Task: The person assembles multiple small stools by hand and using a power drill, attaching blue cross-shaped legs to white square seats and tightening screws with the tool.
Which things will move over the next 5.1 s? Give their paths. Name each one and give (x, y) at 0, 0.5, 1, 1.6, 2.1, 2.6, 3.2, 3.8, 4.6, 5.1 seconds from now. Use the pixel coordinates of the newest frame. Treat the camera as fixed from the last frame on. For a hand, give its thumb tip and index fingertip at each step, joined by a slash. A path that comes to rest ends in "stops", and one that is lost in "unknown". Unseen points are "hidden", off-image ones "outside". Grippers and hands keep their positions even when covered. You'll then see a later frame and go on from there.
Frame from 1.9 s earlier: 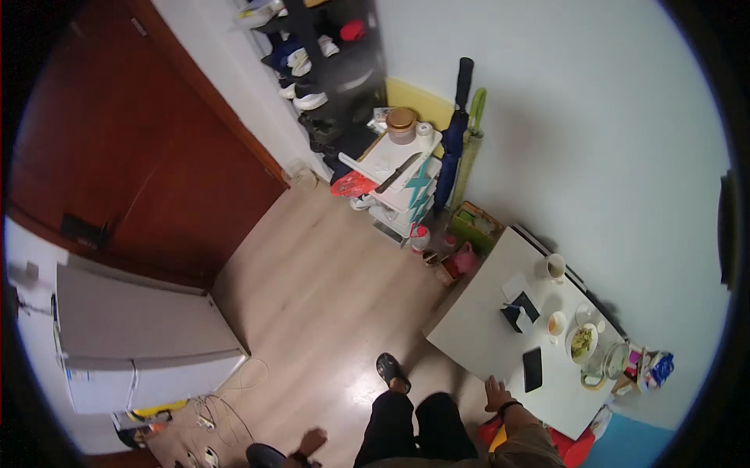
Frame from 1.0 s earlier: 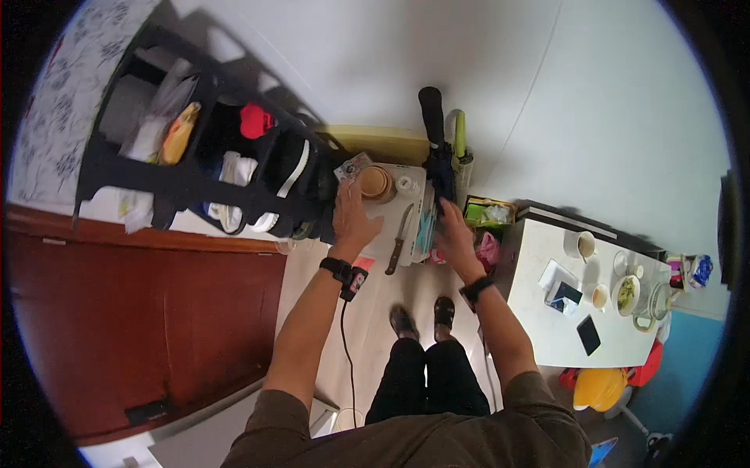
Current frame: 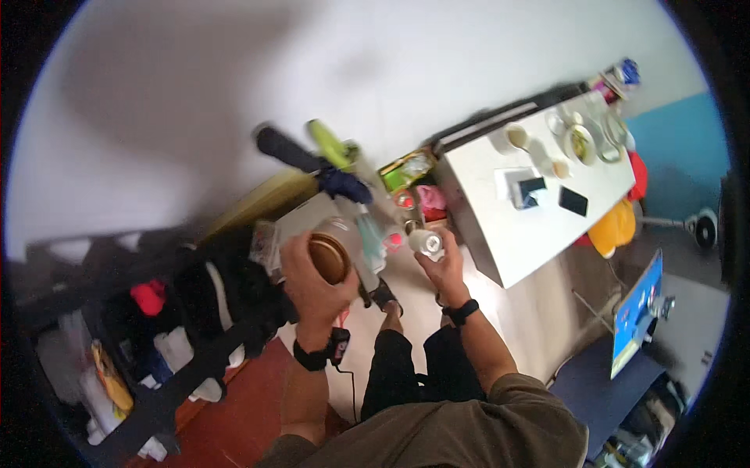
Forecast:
jar with gold lid: (329, 253) (501, 218) (511, 218) (506, 215) stops
small white bottle: (428, 243) (524, 240) (529, 229) stops
black-handled knife: (362, 289) (362, 289) (362, 289) (357, 281) (353, 274) (350, 275) (504, 282) (541, 241) (534, 236) (534, 236)
small colorful flat box: (265, 243) (265, 243) (265, 243) (265, 243) (270, 229) (254, 233) (443, 247) (469, 191) (480, 188) (480, 188)
left hand: (347, 265)/(314, 230) (497, 228)/(501, 199) (504, 232)/(514, 201) (348, 247)/(337, 226) (276, 240)/(259, 218) (270, 237)/(248, 224) (434, 235)/(442, 234) (468, 190)/(458, 178) (379, 303)/(368, 289) (308, 307)/(289, 298)
right hand: (418, 251)/(434, 227) (514, 246)/(528, 232) (521, 233)/(533, 220) (498, 268)/(509, 253) (364, 304)/(365, 280) (376, 296)/(372, 277) (509, 302)/(508, 292) (535, 264)/(536, 256) (490, 274)/(494, 260) (304, 286)/(305, 257)

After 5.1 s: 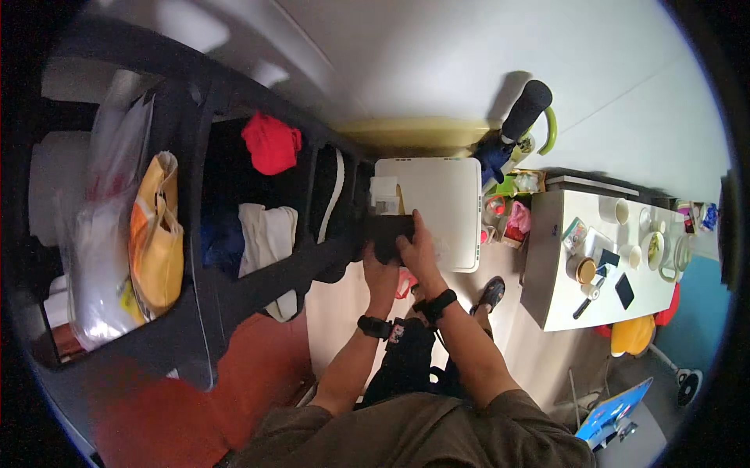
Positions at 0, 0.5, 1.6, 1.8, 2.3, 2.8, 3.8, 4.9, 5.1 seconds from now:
flat box with black wallet and tissue: (388, 225) (397, 233) (557, 313) (560, 308) (571, 306) stops
white tiered rack with teal cross legs: (478, 222) (478, 222) (478, 222) (478, 222) (478, 222) (478, 222) (474, 220) (444, 228) (445, 231)
left hand: (392, 256)/(374, 237) (393, 259)/(382, 239) (534, 323)/(536, 313) (549, 317)/(549, 313) (547, 314)/(545, 309) (449, 308)/(452, 302) (378, 256)/(377, 254) (383, 271)/(376, 261) (385, 275)/(378, 264)
right hand: (401, 233)/(414, 207) (400, 236)/(406, 222) (557, 313)/(558, 305) (561, 309)/(562, 301) (570, 312)/(581, 302) (455, 267)/(448, 245) (579, 289)/(588, 277) (474, 226)/(481, 214) (476, 230)/(485, 218)

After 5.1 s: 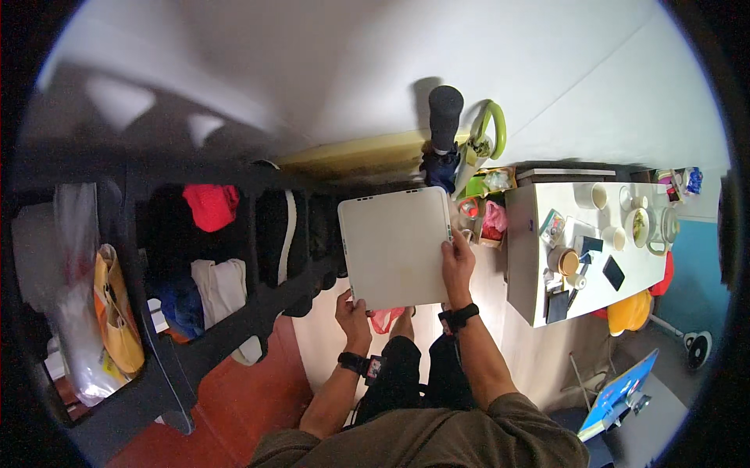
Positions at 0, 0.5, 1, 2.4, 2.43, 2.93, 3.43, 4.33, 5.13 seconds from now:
white square plastic panel: (396, 248) (390, 258) (383, 268) (399, 259) (400, 260) (401, 263) (412, 269) (470, 356) (457, 341)
red plastic bag: (386, 319) (386, 319) (386, 319) (386, 319) (386, 319) (386, 319) (387, 300) (388, 268) (395, 271)
white tiered rack with teal cross legs: (412, 248) (421, 249) (438, 240) (414, 252) (414, 254) (408, 258) (399, 214) (410, 245) (410, 245)
left hand: (360, 298)/(352, 287) (357, 304)/(348, 294) (343, 297)/(346, 292) (382, 309)/(372, 300) (381, 308)/(372, 300) (372, 311)/(366, 304) (363, 302)/(366, 297) (385, 298)/(365, 291) (367, 302)/(368, 292)
right hand: (445, 241)/(453, 227) (438, 257)/(445, 244) (419, 281)/(426, 264) (333, 230)/(348, 221) (333, 230)/(348, 221) (351, 279)/(344, 264) (360, 306)/(365, 299) (457, 348)/(460, 349) (455, 327)/(458, 323)

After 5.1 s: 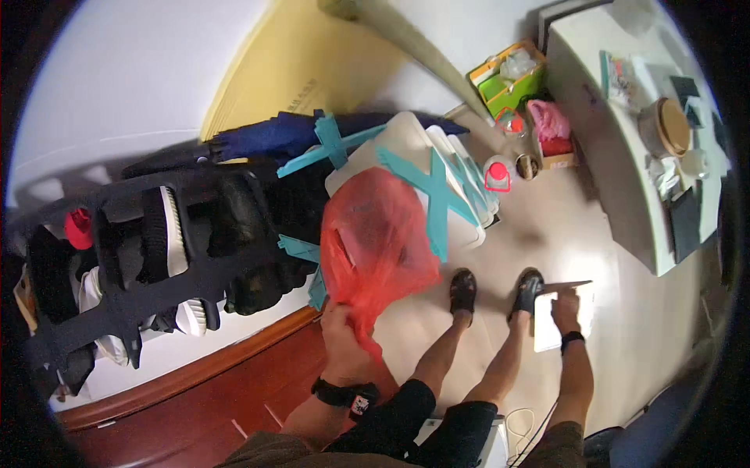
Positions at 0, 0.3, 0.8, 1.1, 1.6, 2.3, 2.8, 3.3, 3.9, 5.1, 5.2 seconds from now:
white square plastic panel: (561, 318) (579, 314) stops
red plastic bag: (375, 243) (369, 292) (376, 386) (537, 448) hidden hidden hidden hidden hidden hidden hidden
white tiered rack with teal cross legs: (404, 187) (404, 187) (404, 187) (404, 187) (404, 187) (404, 187) (389, 200) (386, 200) (387, 192) stops
left hand: (348, 300)/(352, 285) (331, 333)/(339, 334) (365, 444)/(368, 455) outside (667, 316)/(670, 289) (428, 281)/(424, 272) (439, 209)/(414, 194) (447, 203)/(422, 183) (442, 167)/(448, 146) (432, 199)/(424, 172) (428, 219)/(421, 194)
right hand: (553, 300)/(556, 293) (445, 347)/(452, 304) (391, 425)/(394, 400) outside/(493, 467) unknown

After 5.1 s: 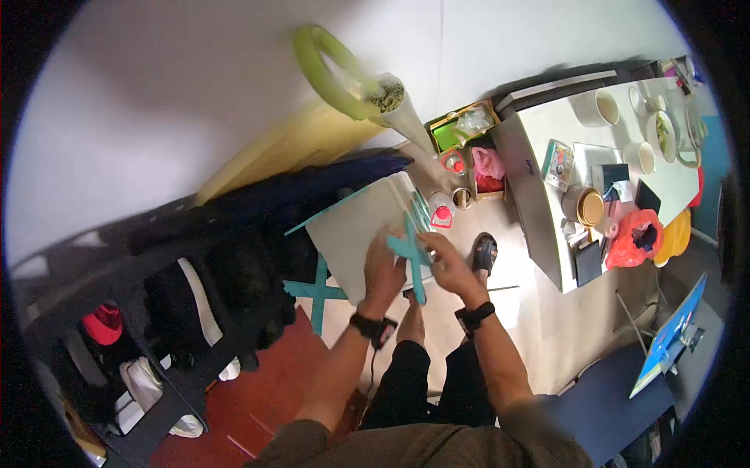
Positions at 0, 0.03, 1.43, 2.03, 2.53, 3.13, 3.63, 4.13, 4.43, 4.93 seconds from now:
white tiered rack with teal cross legs: (363, 239) (364, 240) (375, 265) (382, 257) (381, 264) (381, 265) (376, 278) (370, 300) (374, 309) (411, 319)
left hand: (401, 246)/(397, 226) (397, 260)/(393, 242) (347, 305)/(345, 297) (362, 298)/(356, 295) (359, 302)/(354, 304) (354, 304)/(349, 303) (337, 312)/(340, 307) (323, 329)/(330, 320) (331, 332)/(336, 326) (355, 321)/(352, 317)
right hand: (432, 258)/(422, 231) (432, 254)/(423, 228) (419, 255)/(419, 244) (400, 228)/(400, 195) (400, 230)/(389, 209) (405, 234)/(401, 214) (403, 251)/(396, 237) (398, 278)/(391, 267) (410, 292)/(406, 281) (452, 320)/(457, 308)

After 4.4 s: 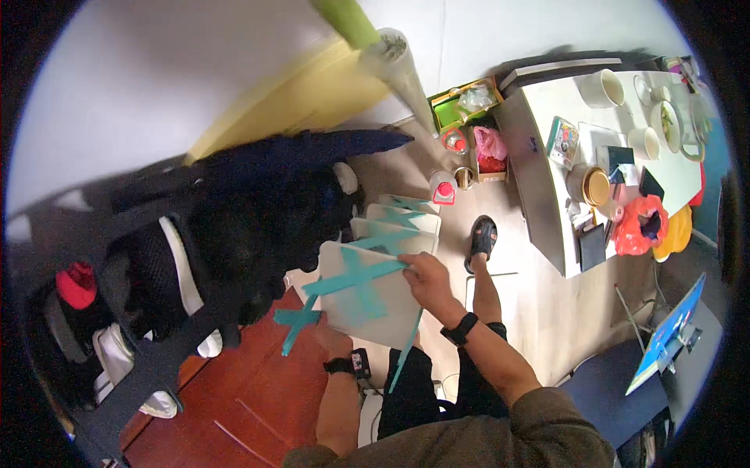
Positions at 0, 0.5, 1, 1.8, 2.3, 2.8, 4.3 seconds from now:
white tiered rack with teal cross legs: (369, 287) (407, 299) (421, 300) (426, 300) (435, 300) stops
left hand: (323, 312)/(328, 306) (349, 301)/(346, 296) (358, 297)/(355, 293) (427, 243)/(436, 233) (460, 277)/(459, 280) (472, 297)/(454, 287) (430, 266)/(437, 268)
right hand: (408, 268)/(404, 255) (451, 302)/(457, 289) (470, 304)/(477, 294) (467, 302)/(471, 297) (462, 304)/(465, 303) (458, 308)/(461, 308) (441, 275)/(442, 267)

